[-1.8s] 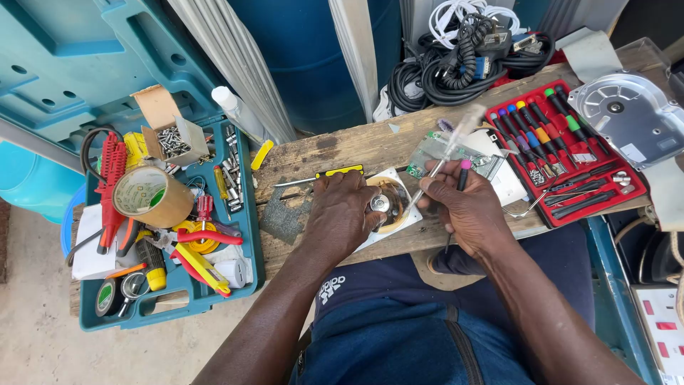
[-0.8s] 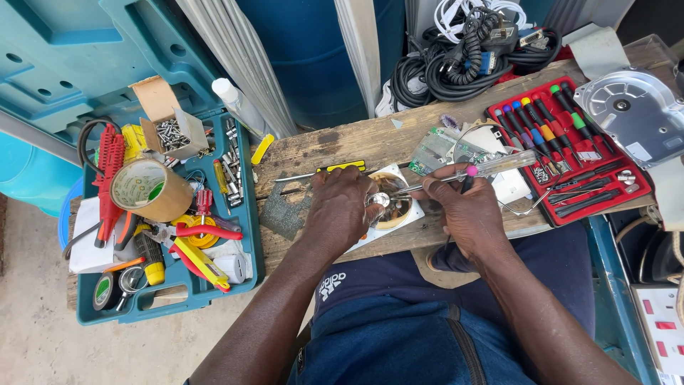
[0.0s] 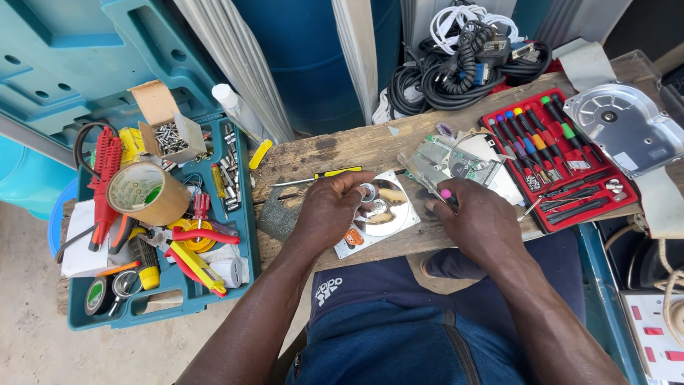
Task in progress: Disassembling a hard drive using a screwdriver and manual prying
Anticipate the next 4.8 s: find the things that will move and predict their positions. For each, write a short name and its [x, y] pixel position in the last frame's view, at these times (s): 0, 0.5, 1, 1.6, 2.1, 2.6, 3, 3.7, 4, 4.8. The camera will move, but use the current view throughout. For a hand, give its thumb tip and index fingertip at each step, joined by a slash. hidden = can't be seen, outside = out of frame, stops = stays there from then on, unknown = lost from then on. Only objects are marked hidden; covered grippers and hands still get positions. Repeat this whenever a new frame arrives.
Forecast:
silver hard drive chassis: [375, 215] [375, 215] [375, 215] [375, 215] [375, 215] [375, 215] [364, 223] [372, 215] [369, 215] [365, 215]
mirror-like hard drive platter: [379, 206] [379, 206] [379, 206] [379, 206] [376, 207] [381, 201] [389, 195] [428, 172] [427, 175] [464, 170]
clear-handled screwdriver: [423, 182] [409, 181] [386, 191] stops
black precision screwdriver with pink cap: [450, 200] [441, 201] [436, 206] [508, 164] [400, 214] [402, 209] [406, 207] [449, 192] [448, 193] [483, 184]
small metal spacer ring: [367, 192] [377, 197] [398, 216] [459, 183] [510, 156] stops
left hand: [363, 193]/[377, 180] [365, 196]/[381, 178] [394, 205]/[404, 184] [361, 212]/[369, 188] [369, 240]/[365, 176] [363, 234]/[365, 182] [360, 225]/[363, 190] [358, 223]/[358, 214] [355, 224]/[355, 218] [346, 209]/[350, 216]
right hand: [436, 203]/[444, 188] [419, 201]/[428, 195] [410, 211]/[411, 208] [498, 167]/[501, 175] [391, 240]/[384, 177] [382, 236]/[383, 170] [381, 225]/[394, 171] [413, 200]/[449, 148] [416, 205]/[448, 148] [450, 198]/[494, 139]

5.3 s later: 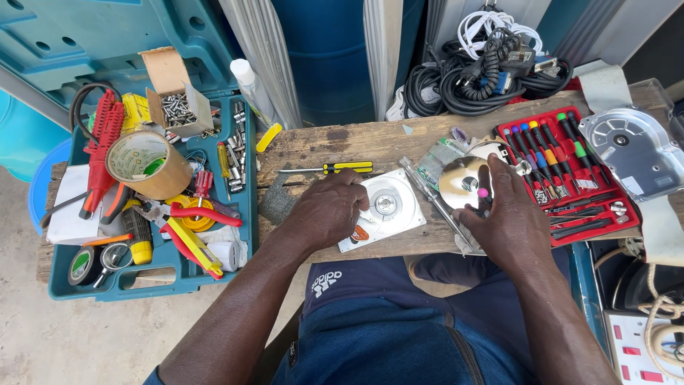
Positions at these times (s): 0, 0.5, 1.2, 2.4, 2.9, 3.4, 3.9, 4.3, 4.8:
silver hard drive chassis: [381, 212] [378, 209] [369, 212] [365, 213] [365, 214] [371, 210] [371, 214] [373, 217] [377, 215]
black precision screwdriver with pink cap: [484, 199] [508, 177] [420, 198] [404, 199] [399, 202] [422, 226] [418, 239] stops
left hand: [357, 205]/[360, 211] [355, 205]/[363, 211] [353, 203]/[357, 209] [344, 202]/[364, 174] [348, 204]/[365, 179] [366, 186]/[360, 181] [355, 181]/[352, 185] [364, 188]/[356, 186] [374, 179]/[374, 188]
right hand: [456, 215]/[493, 156] [498, 180]/[485, 184] [399, 197]/[400, 197] [384, 195]/[388, 198] [378, 208]/[384, 205] [412, 230]/[410, 225] [409, 238]/[406, 229] [408, 244]/[405, 233] [417, 248]/[412, 236]

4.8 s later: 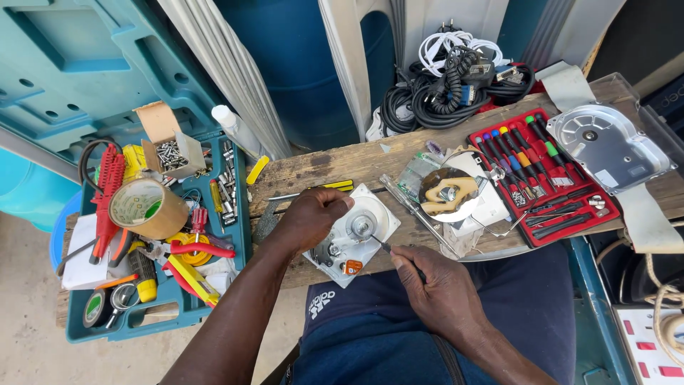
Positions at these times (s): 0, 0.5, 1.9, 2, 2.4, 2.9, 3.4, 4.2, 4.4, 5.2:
silver hard drive chassis: [352, 235] [358, 221] [366, 222] [365, 220] [366, 220] [369, 220] [364, 222] [360, 220] stops
black precision screwdriver with pink cap: [401, 258] [393, 243] [391, 241] [390, 238] [395, 243] [393, 238] [390, 234] [394, 228] stops
left hand: [352, 200]/[355, 208] [371, 200]/[371, 203] [375, 198]/[376, 197] [375, 195]/[377, 195] [376, 194]/[379, 195] [380, 196]/[382, 200] [373, 195]/[376, 196] [376, 188]/[374, 188] [382, 189]/[379, 189] [377, 185]/[367, 181]
right hand: [396, 262]/[392, 250] [410, 253]/[394, 246] [392, 250]/[394, 250] [392, 249]/[396, 246] [399, 237]/[381, 258] [392, 236]/[392, 255] [394, 227]/[408, 250] [395, 228]/[403, 229] [392, 223]/[408, 237] [401, 232]/[405, 224]

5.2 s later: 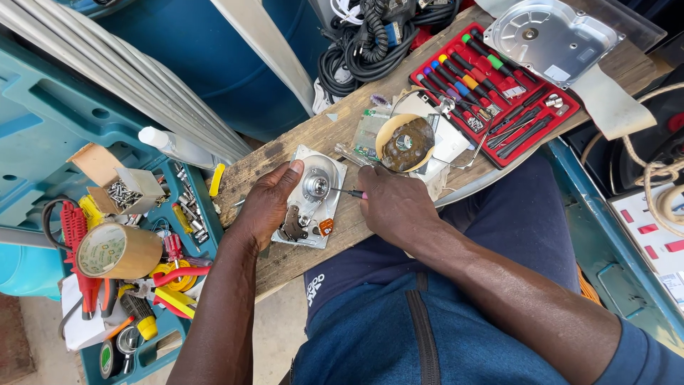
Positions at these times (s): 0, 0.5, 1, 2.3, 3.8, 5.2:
black precision screwdriver with pink cap: [357, 194] [340, 182] [329, 183] [336, 182] [460, 106] [340, 190]
left hand: [311, 158]/[311, 157] [307, 156]/[311, 152] [304, 158]/[312, 153] [300, 162]/[314, 160] [294, 159]/[308, 157] [305, 195]/[314, 184]
right hand: [363, 196]/[367, 187] [330, 188]/[332, 184] [325, 190]/[331, 187] [330, 189]/[333, 186] [440, 110]/[443, 102] [351, 189]/[346, 200]

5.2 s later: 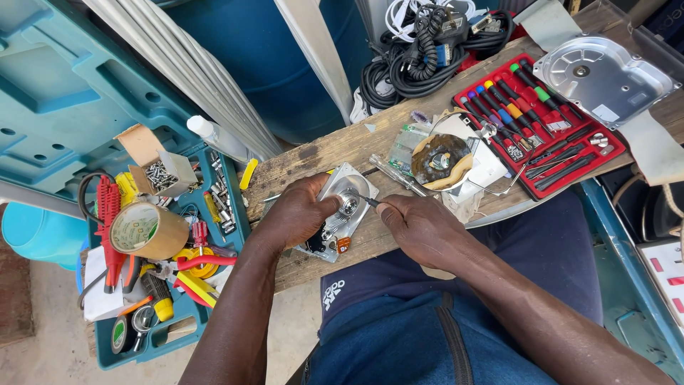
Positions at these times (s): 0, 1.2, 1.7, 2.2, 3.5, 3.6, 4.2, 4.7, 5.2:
black precision screwdriver with pink cap: [373, 202] [377, 202] [384, 205] [369, 201] [384, 198] [387, 191] [367, 181] [374, 177] [372, 175]
right hand: [385, 204]/[377, 213] [375, 210]/[396, 218] [381, 210]/[395, 207] [374, 196]/[396, 211] [374, 206]/[383, 201] [364, 200]/[371, 198] [357, 192]/[360, 202] [362, 191]/[363, 196] [355, 194]/[357, 203]

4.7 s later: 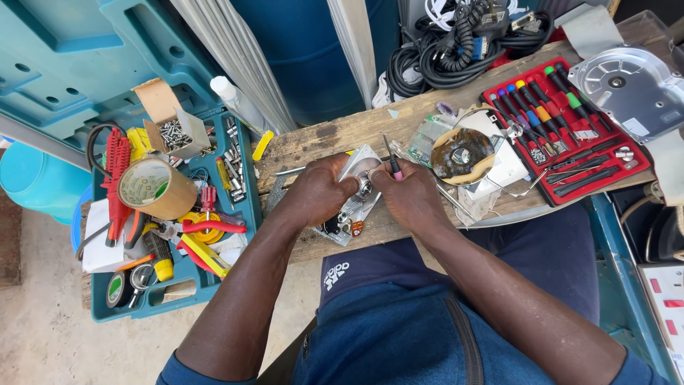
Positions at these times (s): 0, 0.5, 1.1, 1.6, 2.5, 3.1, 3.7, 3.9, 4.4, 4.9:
silver hard drive chassis: [353, 197] [353, 197] [354, 196] [359, 195] [366, 192] stops
black precision screwdriver with pink cap: [393, 164] [392, 160] [410, 155] [571, 138] [394, 203] [393, 205] [393, 205] [399, 208] [393, 202] [392, 199]
left hand: [359, 184]/[360, 180] [360, 183]/[358, 177] [356, 186]/[360, 178] [361, 171]/[368, 164] [372, 176]/[377, 172] [370, 176]/[374, 175] [374, 175]/[375, 177] [372, 172]/[377, 174] [379, 174]/[381, 179] [380, 168]/[374, 180]
right hand: [379, 176]/[379, 181] [373, 177]/[374, 187] [396, 170]/[395, 172] [549, 151]/[577, 174] [404, 202]/[392, 208] [403, 203]/[392, 214] [404, 203]/[392, 215] [402, 204]/[391, 225] [397, 201]/[407, 225] [397, 193]/[415, 218]

